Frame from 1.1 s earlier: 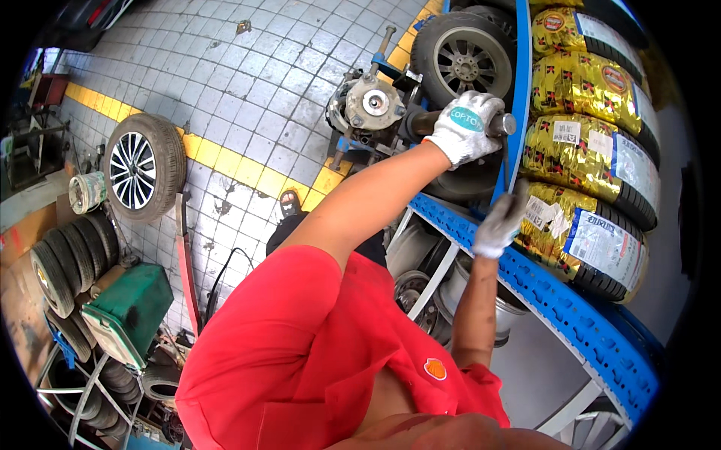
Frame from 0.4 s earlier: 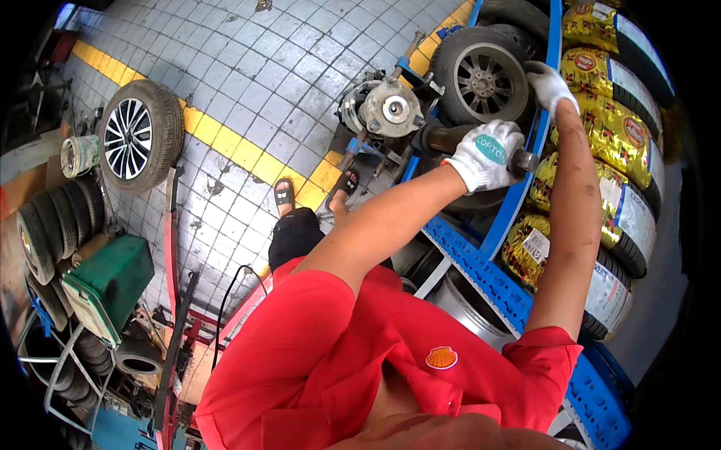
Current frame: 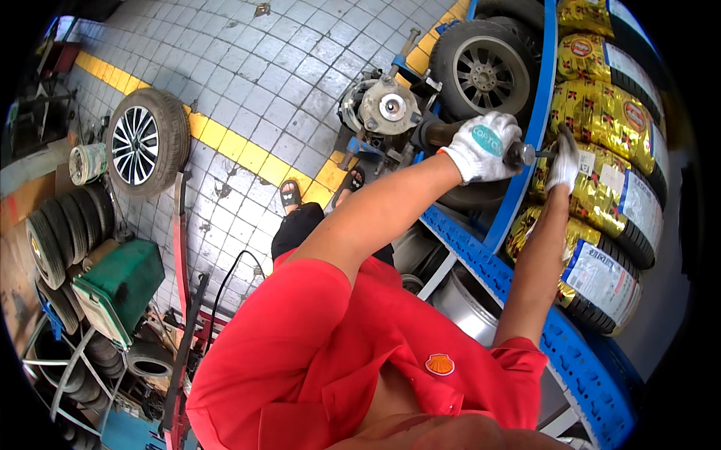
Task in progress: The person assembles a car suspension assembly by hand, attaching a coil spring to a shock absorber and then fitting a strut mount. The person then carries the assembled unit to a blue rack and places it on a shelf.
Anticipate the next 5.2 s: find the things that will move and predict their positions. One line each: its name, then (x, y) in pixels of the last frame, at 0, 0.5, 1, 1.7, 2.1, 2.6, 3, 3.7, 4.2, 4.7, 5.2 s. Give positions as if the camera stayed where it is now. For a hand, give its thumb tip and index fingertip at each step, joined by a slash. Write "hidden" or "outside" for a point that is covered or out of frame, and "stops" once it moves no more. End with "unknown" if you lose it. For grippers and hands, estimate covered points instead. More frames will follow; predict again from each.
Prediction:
black metal handle bar: (545, 154) (496, 188) (511, 182) (526, 177) (494, 178) (529, 130) (544, 107) (535, 185) (542, 180) (569, 194) (576, 180)
left hand: (516, 167)/(513, 136) (519, 158)/(515, 129) (521, 149)/(514, 117) (519, 161)/(518, 128) (520, 157)/(515, 128) (520, 130)/(516, 113) (524, 161)/(515, 133) (519, 166)/(516, 132) (517, 167)/(515, 119) (364, 195)/(362, 175) (358, 198)/(359, 184)
right hand: (561, 136)/(559, 124) (463, 205)/(468, 205) (456, 50)/(465, 47) (540, 197)/(549, 185) (459, 206)/(465, 187) (453, 130)/(461, 124) (541, 75)/(531, 65) (545, 204)/(541, 190) (544, 197)/(542, 187) (573, 210)/(566, 203) (576, 203)/(566, 202)

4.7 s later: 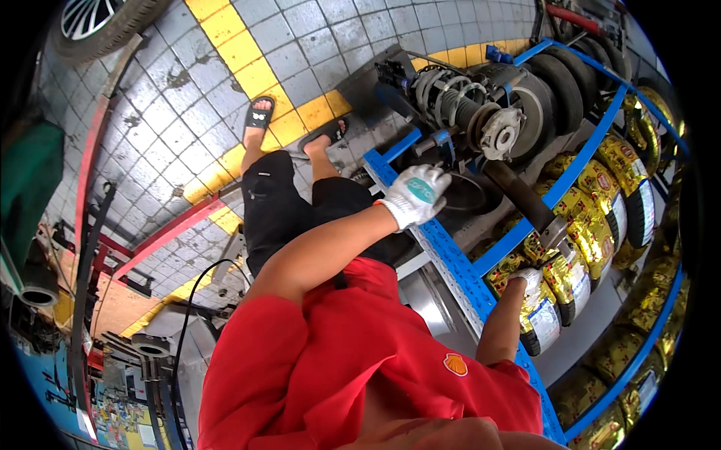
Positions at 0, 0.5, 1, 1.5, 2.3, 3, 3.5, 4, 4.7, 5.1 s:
black metal handle bar: (544, 260) (554, 255) (545, 265) (534, 252) (534, 247) (515, 128) (507, 103) (506, 101) (504, 92) (510, 111)
coil spring strut with silver top mount: (500, 133) (500, 133) (501, 135) (483, 119) (470, 108) (479, 120) (473, 111) (473, 110) (474, 104) (480, 130)
left hand: (444, 201)/(447, 178) (424, 194)/(424, 176) (506, 152)/(474, 120) (505, 120)/(468, 100) (486, 101)/(454, 98) (499, 110)/(470, 101) (474, 98)/(468, 96) (468, 96)/(462, 93) (472, 94)/(460, 90) (504, 125)/(488, 110)
right hand: (541, 271)/(539, 264) (546, 268)/(540, 264) (542, 267)/(541, 261) (537, 261)/(537, 252) (530, 256)/(530, 253) (505, 145)/(510, 136) (503, 122)/(505, 113) (505, 121)/(507, 113) (506, 114)/(508, 105) (503, 129)/(503, 122)

